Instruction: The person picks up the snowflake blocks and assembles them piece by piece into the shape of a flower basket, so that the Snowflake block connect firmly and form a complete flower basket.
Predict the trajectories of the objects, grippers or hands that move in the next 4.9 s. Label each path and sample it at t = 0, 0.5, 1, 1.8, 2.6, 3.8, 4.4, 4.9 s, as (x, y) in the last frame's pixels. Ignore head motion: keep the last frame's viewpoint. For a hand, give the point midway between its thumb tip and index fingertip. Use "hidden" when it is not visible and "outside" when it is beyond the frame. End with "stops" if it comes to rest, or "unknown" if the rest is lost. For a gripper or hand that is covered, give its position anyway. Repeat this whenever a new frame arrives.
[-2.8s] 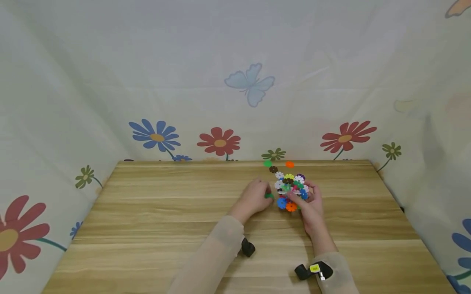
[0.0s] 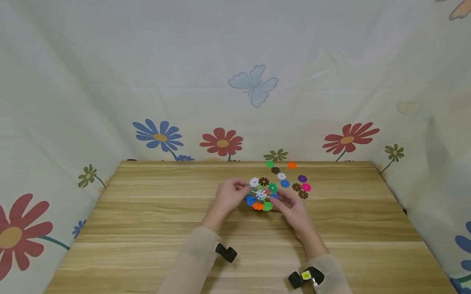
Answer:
multicolored snowflake block basket: (261, 194) (246, 197) (215, 187) (211, 185) stops
blue snowflake block: (285, 183) (285, 183) (285, 183) (285, 183) (275, 193) (256, 188) (259, 191) (261, 193)
brown snowflake block: (297, 187) (297, 187) (297, 187) (297, 187) (291, 197) (272, 190) (267, 189) (268, 192)
left hand: (246, 186) (231, 186) (203, 179) (253, 176) (272, 191) (251, 184) (253, 185) (256, 187)
right hand: (268, 194) (252, 197) (222, 188) (295, 184) (286, 193) (269, 188) (265, 186) (264, 191)

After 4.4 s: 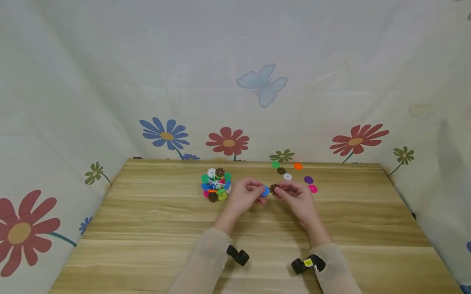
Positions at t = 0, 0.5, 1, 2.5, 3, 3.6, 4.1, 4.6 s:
blue snowflake block: (265, 191) (268, 194) (269, 195) (304, 186) (289, 188) (276, 191) (277, 190) (275, 193)
brown snowflake block: (274, 189) (274, 192) (275, 193) (311, 183) (297, 186) (283, 189) stops
brown snowflake block: hidden hidden hidden (292, 196) (275, 196) (267, 190) stops
left hand: (259, 185) (262, 188) (263, 188) (288, 197) (269, 197) (262, 192) stops
right hand: (271, 186) (271, 192) (271, 193) (302, 181) (287, 183) (275, 186) (275, 185) (273, 189)

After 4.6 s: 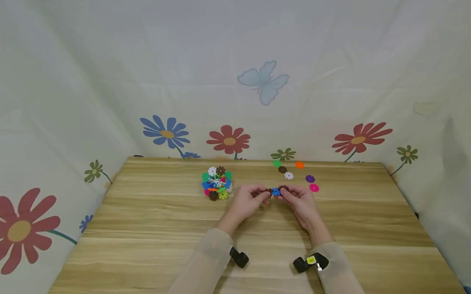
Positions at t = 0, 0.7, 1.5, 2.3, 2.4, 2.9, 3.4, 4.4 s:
blue snowflake block: (276, 192) (275, 191) hidden hidden hidden (286, 196) stops
brown snowflake block: (269, 192) (269, 190) (297, 185) (300, 182) (296, 183) (280, 187) (277, 188) (277, 194)
white snowflake block: (289, 176) (289, 176) (289, 176) (284, 188) (279, 190) (259, 197) (264, 188) (271, 195)
left hand: (265, 192) (264, 190) (274, 181) (278, 186) (273, 188) (256, 196) (259, 188) (265, 196)
right hand: (274, 188) (273, 188) (295, 183) (297, 181) (294, 182) (278, 187) (275, 187) (275, 191)

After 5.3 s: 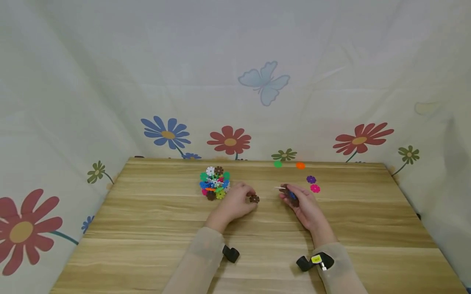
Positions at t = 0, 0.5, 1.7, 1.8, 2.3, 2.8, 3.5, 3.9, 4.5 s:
white snowflake block: (280, 188) (282, 188) (274, 192) (273, 191) (273, 193) (273, 194) (273, 196) (273, 197) (276, 194)
brown snowflake block: (254, 198) (255, 200) (265, 190) (265, 190) (263, 190) (266, 193) (268, 194) stops
left hand: (251, 198) (251, 200) (259, 189) (260, 190) (259, 189) (260, 191) stops
right hand: (279, 185) (279, 185) (271, 190) (271, 190) (272, 191) stops

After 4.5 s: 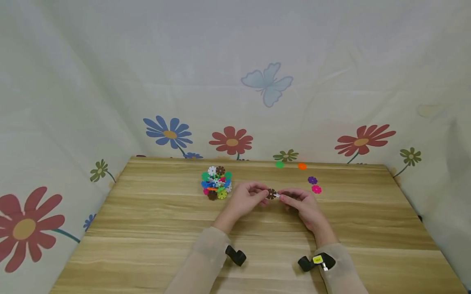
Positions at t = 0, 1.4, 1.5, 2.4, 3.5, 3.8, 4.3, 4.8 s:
blue snowflake block: hidden hidden hidden hidden (310, 196) (313, 200) (306, 200) (294, 202)
white snowflake block: (277, 194) (278, 194) (278, 194) (277, 197) (300, 183) (302, 184) (296, 186) hidden
brown snowflake block: (272, 194) (270, 193) (269, 191) (271, 195) (294, 180) (297, 181) (291, 183) (280, 186)
light green snowflake block: (279, 164) (279, 164) (279, 164) (279, 164) (277, 177) (277, 180) (268, 192) (272, 187)
left hand: (264, 191) (261, 193) (261, 193) (267, 197) (278, 171) (272, 179) (264, 190) (266, 188)
right hand: (274, 194) (275, 192) (275, 192) (273, 194) (296, 180) (296, 181) (290, 183) (279, 186)

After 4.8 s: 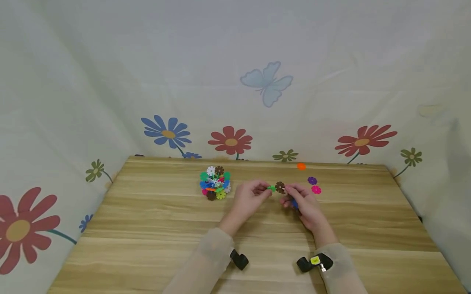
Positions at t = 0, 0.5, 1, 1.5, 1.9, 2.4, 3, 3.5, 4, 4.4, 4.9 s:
blue snowflake block: (294, 203) (294, 204) (295, 206) (297, 208) (298, 209) (298, 210) (290, 201) (297, 206) (311, 214) (337, 213) (336, 212)
brown snowflake block: hidden hidden (297, 216) (298, 218) (298, 219) (299, 219) (297, 218) (296, 217) (308, 222) (332, 219) (332, 219)
light green snowflake block: (272, 188) (273, 189) (276, 192) (276, 193) (278, 193) (278, 193) (269, 185) (277, 189) (294, 192) (327, 188) (326, 186)
pink snowflake block: (316, 189) (316, 189) (316, 189) (316, 189) (316, 189) (316, 189) (316, 189) (316, 189) (316, 189) (316, 189) (310, 197)
left hand: (266, 189) (266, 189) (269, 192) (269, 194) (270, 193) (271, 193) (263, 185) (270, 188) (287, 188) (304, 185) (306, 197)
right hand: (279, 186) (280, 187) (279, 188) (280, 189) (281, 189) (280, 190) (280, 189) (281, 189) (292, 189) (320, 187) (321, 185)

